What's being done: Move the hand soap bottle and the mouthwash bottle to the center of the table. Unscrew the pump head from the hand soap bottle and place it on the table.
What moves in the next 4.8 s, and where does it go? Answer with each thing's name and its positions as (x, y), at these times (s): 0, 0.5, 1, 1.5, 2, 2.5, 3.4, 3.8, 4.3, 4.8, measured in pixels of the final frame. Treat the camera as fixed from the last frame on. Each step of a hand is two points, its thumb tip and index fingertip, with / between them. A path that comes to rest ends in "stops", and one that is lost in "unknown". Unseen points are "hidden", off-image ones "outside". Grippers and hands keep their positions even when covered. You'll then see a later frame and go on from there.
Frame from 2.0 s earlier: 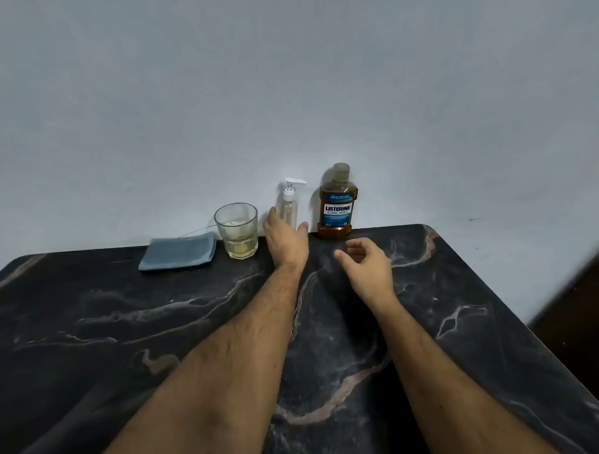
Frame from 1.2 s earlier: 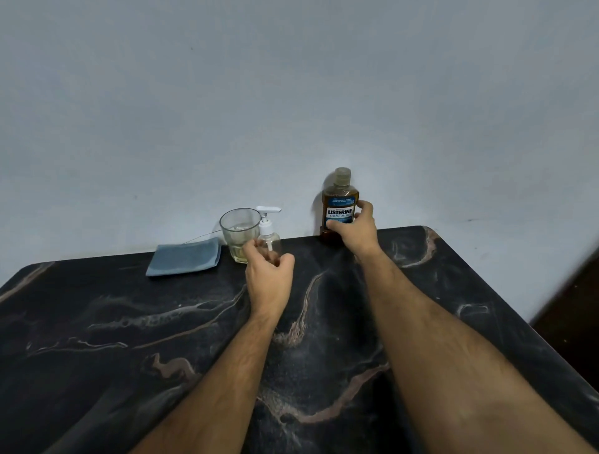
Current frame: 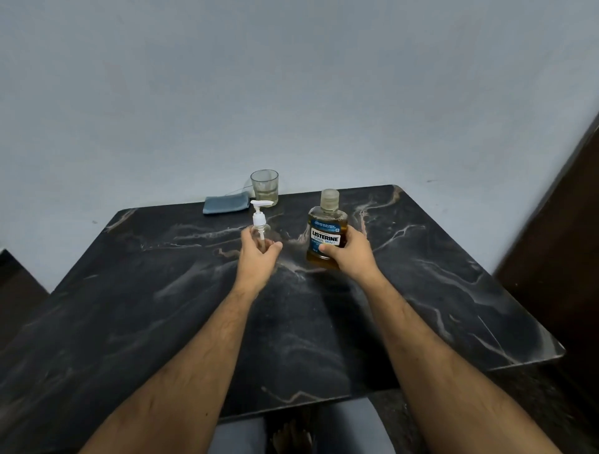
small clear soap bottle: (262, 241) (258, 269) (259, 273) (259, 275) (258, 275) (259, 279) stops
white pump head with tube: (259, 216) (256, 242) (257, 248) (257, 248) (258, 247) (258, 248) stops
Listerine mouthwash bottle: (327, 236) (331, 259) stops
translucent mouthwash cap: (329, 198) (332, 220) stops
left hand: (278, 242)/(259, 226) (271, 272)/(254, 253) (271, 279)/(255, 257) (269, 281)/(256, 258) (270, 282)/(256, 258) (245, 279)/(236, 245) (265, 253)/(262, 248) (268, 255)/(265, 235) (260, 258)/(256, 239) (257, 258)/(260, 239)
right hand: (320, 247)/(328, 230) (326, 272)/(333, 253) (326, 270)/(335, 251) (324, 276)/(336, 254) (316, 274)/(328, 268) (267, 284)/(275, 257) (251, 282)/(257, 263) stops

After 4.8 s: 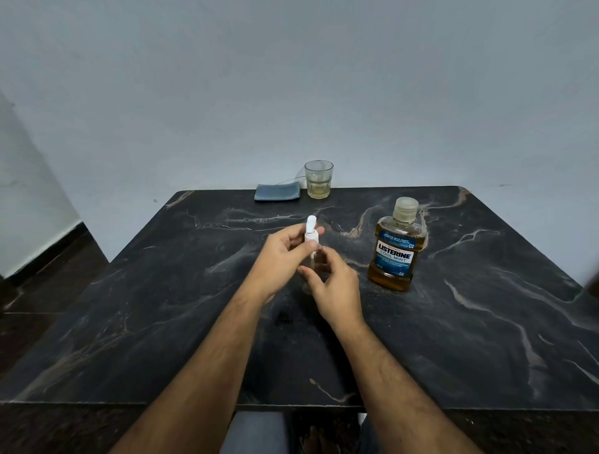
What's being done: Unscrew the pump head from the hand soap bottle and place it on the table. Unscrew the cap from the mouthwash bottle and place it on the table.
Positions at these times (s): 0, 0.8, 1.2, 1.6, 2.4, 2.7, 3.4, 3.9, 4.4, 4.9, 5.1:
white pump head with tube: (312, 235) (285, 182) (262, 178) (261, 266) (264, 280) stops
left hand: (314, 242)/(318, 223) (292, 191)/(285, 177) (267, 183)/(264, 179) (270, 269)/(264, 270) (272, 274)/(259, 284) (261, 265)/(259, 274) (364, 264)/(364, 255) (398, 209)/(388, 191) (416, 214)/(415, 197) (428, 205)/(407, 194) (429, 203)/(404, 193)
right hand: (299, 268)/(309, 249) (298, 267)/(310, 249) (297, 268)/(309, 252) (297, 267)/(309, 253) (298, 267)/(309, 251) (298, 271)/(310, 252) (411, 251)/(443, 243) (386, 253)/(394, 236) (384, 255)/(391, 239) (387, 255)/(397, 244) (387, 253)/(396, 244)

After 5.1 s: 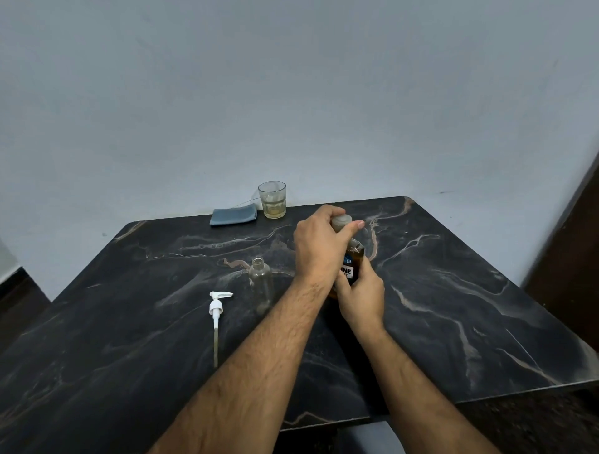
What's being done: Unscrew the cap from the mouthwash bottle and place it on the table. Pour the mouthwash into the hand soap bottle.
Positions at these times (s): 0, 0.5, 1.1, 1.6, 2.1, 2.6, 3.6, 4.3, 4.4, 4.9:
small clear soap bottle: (260, 286) (260, 286) (260, 286) (260, 286) (260, 286) (260, 286) (260, 286) (260, 286) (259, 287) (283, 280)
Listerine mouthwash bottle: (346, 269) (340, 269) (340, 271) (338, 271) (336, 270) (365, 265) (373, 263) (357, 266) (357, 267) (348, 273)
translucent mouthwash cap: (342, 224) (340, 226) (337, 225) (337, 225) (329, 206) (316, 252) (323, 273) stops
left hand: (362, 216)/(341, 209) (347, 226)/(351, 214) (364, 220)/(336, 216) (346, 233)/(339, 209) (341, 207)/(330, 189) (330, 257)/(315, 235) (332, 289)/(319, 267) (281, 286)/(244, 265) (280, 282)/(253, 266) (301, 285)/(283, 258)
right hand: (333, 267)/(342, 257) (329, 269)/(336, 258) (329, 273)/(336, 262) (325, 272)/(335, 258) (325, 272)/(336, 259) (355, 264)/(366, 258) (363, 263)/(374, 259) (343, 269)/(356, 256) (342, 270)/(355, 256) (332, 273)/(346, 255)

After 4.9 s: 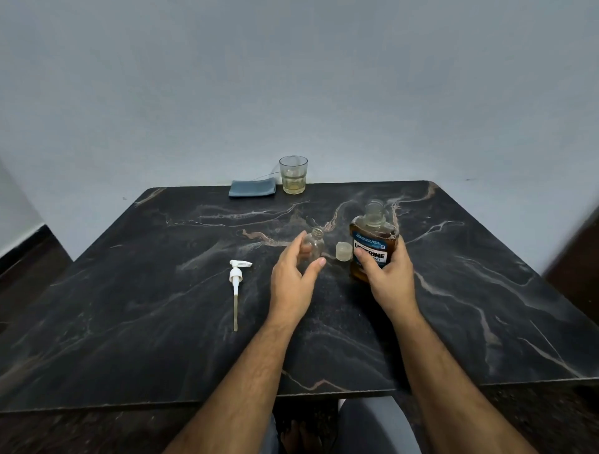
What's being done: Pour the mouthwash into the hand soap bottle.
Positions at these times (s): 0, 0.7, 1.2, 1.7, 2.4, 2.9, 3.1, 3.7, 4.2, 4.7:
Listerine mouthwash bottle: (373, 251) (366, 259) (373, 261) (377, 260) (381, 255) stops
right hand: (356, 250)/(372, 233) (356, 268)/(363, 248) (362, 272)/(372, 254) (365, 271)/(376, 254) (371, 267)/(380, 248) (373, 264)/(379, 245) stops

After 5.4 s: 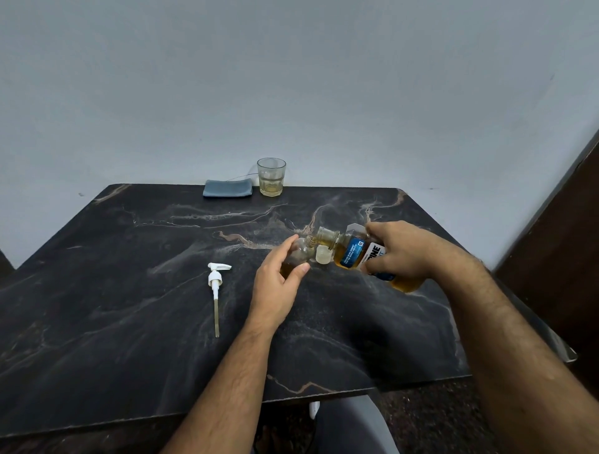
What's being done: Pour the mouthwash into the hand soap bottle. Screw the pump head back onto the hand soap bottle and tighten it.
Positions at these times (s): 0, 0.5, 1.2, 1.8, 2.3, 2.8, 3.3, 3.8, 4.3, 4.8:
small clear soap bottle: (298, 255) (297, 254) (296, 254) (288, 252) (284, 255) (286, 256) stops
Listerine mouthwash bottle: (368, 255) (367, 252) (364, 252) (358, 253) (403, 258) stops
left hand: (305, 265)/(296, 234) (305, 265)/(295, 234) (304, 264)/(294, 233) (299, 259)/(286, 233) (299, 260)/(284, 238) (301, 259)/(285, 239) (300, 262)/(286, 241) (299, 257)/(284, 240) (220, 231)/(218, 235) (231, 264)/(206, 284)
right hand: (359, 264)/(364, 245) (358, 265)/(360, 243) (356, 263)/(359, 242) (346, 259)/(354, 237) (387, 250)/(408, 237) (386, 256)/(404, 242) (407, 270)/(423, 260) (310, 281)/(311, 258) (268, 268)/(287, 241) (271, 268)/(286, 248)

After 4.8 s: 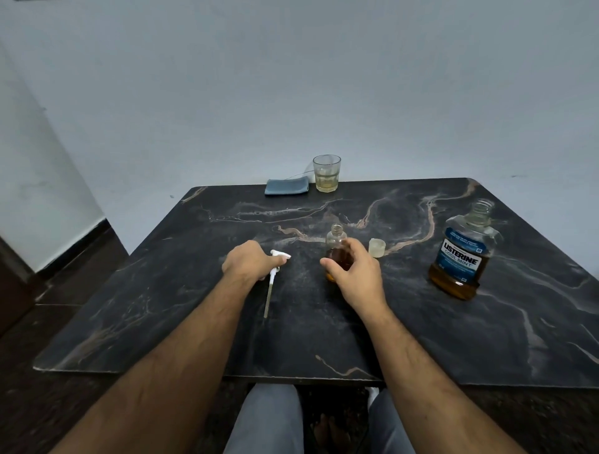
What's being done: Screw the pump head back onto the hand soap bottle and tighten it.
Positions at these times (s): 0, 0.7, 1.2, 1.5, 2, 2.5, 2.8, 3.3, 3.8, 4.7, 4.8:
white pump head with tube: (275, 265) (315, 151) (337, 224) (337, 225) stops
left hand: (286, 255)/(265, 272) (320, 148)/(318, 152) (344, 225)/(342, 224) (339, 228)/(340, 217) (352, 228)/(350, 221) (350, 233)/(334, 228) (346, 229)/(340, 228) (350, 229)/(341, 230) (348, 229)/(345, 231) (348, 236)/(345, 235) (344, 244)/(344, 238)
right hand: (321, 259)/(337, 241) (322, 259)/(332, 243) (323, 259)/(332, 242) (323, 261)/(332, 247) (324, 263)/(331, 246) (323, 263)/(332, 250) (321, 262)/(328, 250) (323, 264)/(328, 248) (323, 262)/(328, 251) (326, 271)/(330, 250) (330, 274)/(331, 250)

